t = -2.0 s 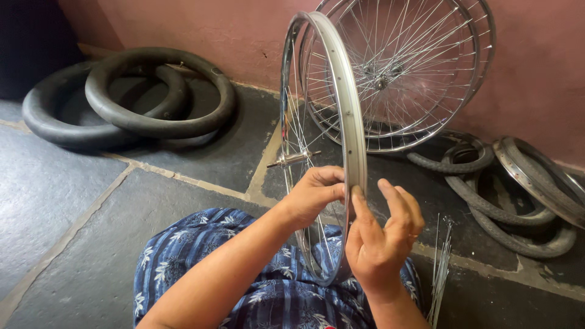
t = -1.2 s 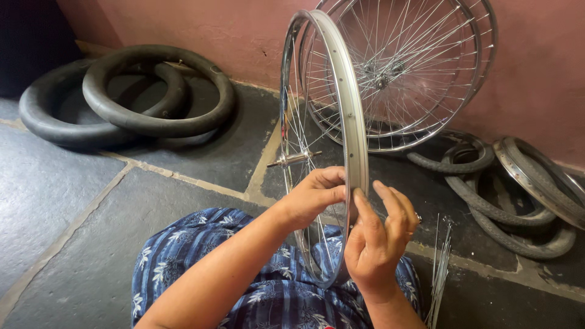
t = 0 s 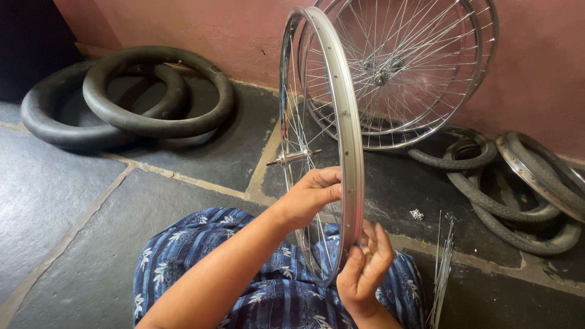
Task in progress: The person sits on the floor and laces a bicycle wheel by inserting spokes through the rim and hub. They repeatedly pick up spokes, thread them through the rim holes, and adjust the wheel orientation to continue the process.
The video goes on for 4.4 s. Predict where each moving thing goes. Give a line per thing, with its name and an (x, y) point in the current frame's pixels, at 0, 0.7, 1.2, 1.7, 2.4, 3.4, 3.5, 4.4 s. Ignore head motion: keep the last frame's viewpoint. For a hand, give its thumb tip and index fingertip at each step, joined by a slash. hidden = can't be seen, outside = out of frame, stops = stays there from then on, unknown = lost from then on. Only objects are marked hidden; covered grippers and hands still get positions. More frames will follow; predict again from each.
partly laced silver bicycle wheel: (320, 148) (327, 149) (322, 152) (322, 152) (323, 152) (278, 126) (275, 126) (274, 129)
left hand: (347, 190)/(357, 189) (339, 122)/(344, 111) (343, 116)/(354, 111) (342, 119)/(353, 116) (344, 120)/(354, 116) (258, 175)/(266, 129) (246, 189)/(256, 143) (204, 195)/(221, 136)
right hand: (356, 249)/(378, 227) (358, 245)/(363, 224) (352, 246)/(356, 224) (352, 247)/(356, 225) (352, 249)/(357, 227) (240, 258)/(246, 229) (248, 262)/(248, 236) (281, 206)/(290, 187)

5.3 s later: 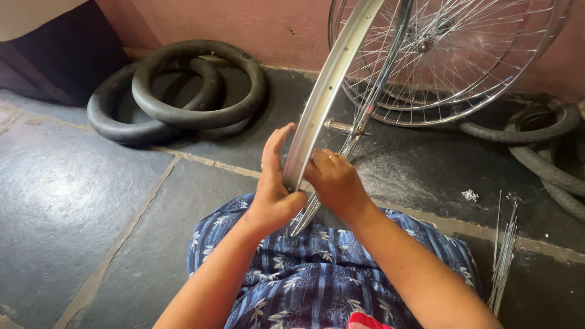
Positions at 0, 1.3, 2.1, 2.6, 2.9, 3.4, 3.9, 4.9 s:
partly laced silver bicycle wheel: (343, 114) (332, 115) (301, 126) (293, 120) (293, 122) (311, 117) (347, 125) (358, 131)
left hand: (297, 192)/(285, 129) (314, 170)/(305, 121) (258, 227)/(272, 180) (225, 211)/(245, 149) (219, 218)/(242, 154) (273, 224)/(286, 159) (361, 195)/(359, 151) (381, 188)/(386, 197)
right hand: (312, 174)/(302, 164) (321, 139)/(325, 132) (426, 193)/(430, 190) (474, 224)/(477, 223) (478, 228)/(481, 232) (442, 214)/(440, 211) (336, 268)/(331, 261) (353, 282)/(353, 276)

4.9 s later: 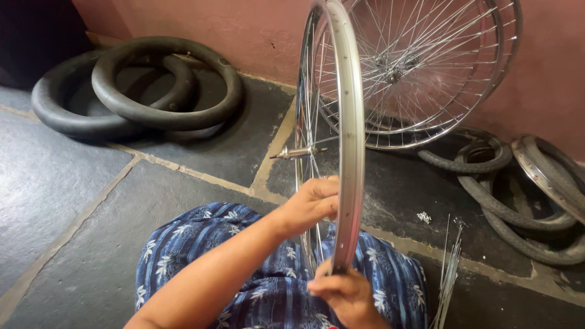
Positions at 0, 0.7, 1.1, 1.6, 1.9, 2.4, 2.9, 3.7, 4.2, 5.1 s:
partly laced silver bicycle wheel: (329, 146) (341, 145) (344, 138) (289, 136) (253, 135) (269, 155) (268, 159) (266, 152) stops
left hand: (346, 203)/(350, 211) (335, 185)/(343, 177) (346, 189)/(332, 153) (229, 218)/(241, 176) (139, 278)/(141, 233) (105, 302)/(107, 306) (124, 313)/(108, 301) (112, 295)/(120, 298) (113, 293)/(124, 283) (107, 283)/(114, 290)
right hand: (314, 294)/(313, 288) (315, 267)/(311, 261) (286, 250)/(282, 245) (335, 230)/(334, 230) (370, 210)/(367, 208) (360, 197)/(365, 192) (358, 194)/(364, 193) (383, 168)/(389, 163) stops

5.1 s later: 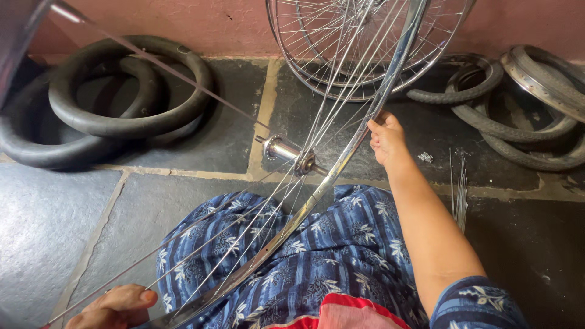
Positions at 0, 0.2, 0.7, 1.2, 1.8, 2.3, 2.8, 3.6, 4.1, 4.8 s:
partly laced silver bicycle wheel: (242, 133) (243, 134) (237, 133) (241, 134) (242, 137) (236, 134) (259, 123) (248, 111) (268, 111) (309, 106)
left hand: (117, 308)/(127, 312) (129, 308)/(140, 309) (120, 311)/(136, 312) (139, 304)/(144, 295) (128, 301)/(140, 295) (120, 259)/(144, 257) (169, 300)/(179, 271) (213, 158)/(232, 133) (275, 133)/(281, 118) (313, 151)/(325, 138)
right hand: (369, 121)/(374, 114) (369, 122)/(375, 112) (388, 80)/(391, 70) (393, 76)/(395, 76) (389, 84)/(395, 77) (381, 89)/(385, 80) (369, 119)/(370, 119) (346, 160)/(346, 160) (329, 185)/(327, 183) (327, 239)/(323, 234)

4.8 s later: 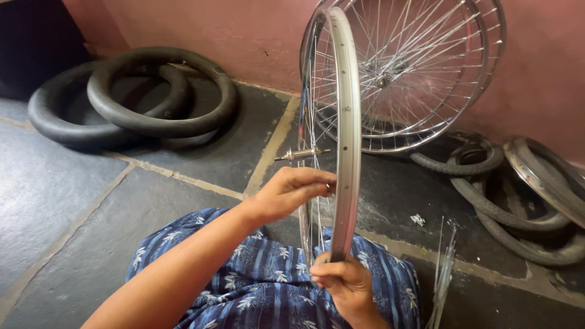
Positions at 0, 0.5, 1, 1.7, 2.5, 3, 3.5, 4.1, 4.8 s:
partly laced silver bicycle wheel: (329, 148) (331, 150) (322, 152) (339, 155) (324, 152) (326, 150) (327, 149) (321, 149) (321, 151)
left hand: (324, 189)/(338, 180) (343, 193)/(346, 199) (335, 208)/(338, 211) (349, 203)/(353, 207) (344, 185)/(348, 186) (349, 178)/(353, 177) (353, 173)/(357, 171) (343, 179)/(353, 169) (344, 178)/(354, 172)
right hand: (318, 278)/(315, 272) (319, 283)/(315, 277) (322, 289)/(322, 285) (333, 288)/(331, 282) (387, 255)/(386, 247) (369, 183)/(374, 175) (363, 173)/(367, 168) (363, 189)/(354, 176) (358, 196)/(354, 178)

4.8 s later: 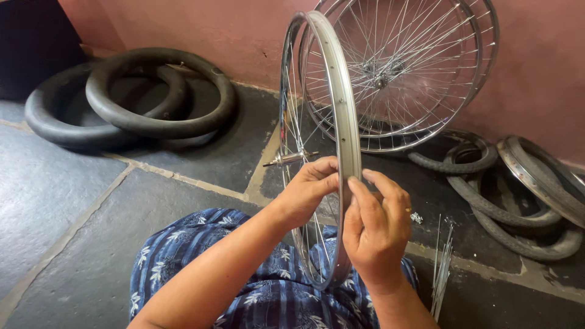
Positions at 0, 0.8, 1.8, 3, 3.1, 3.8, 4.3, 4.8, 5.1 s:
partly laced silver bicycle wheel: (320, 151) (318, 152) (319, 151) (318, 152) (318, 152) (322, 151) (319, 143) (287, 140) (274, 144)
left hand: (343, 178)/(353, 172) (341, 180)/(349, 174) (341, 178)/(354, 179) (335, 182)/(344, 181) (333, 186)/(342, 182) (338, 184)/(348, 181) (306, 161)/(318, 141) (276, 179)/(251, 117) (226, 211)/(222, 144)
right hand: (357, 195)/(353, 178) (351, 244)/(375, 231) (348, 248)/(370, 234) (348, 255)/(371, 242) (345, 256)/(367, 244) (344, 256)/(362, 240) (320, 239)/(333, 215) (246, 270)/(247, 239) (292, 232)/(291, 214)

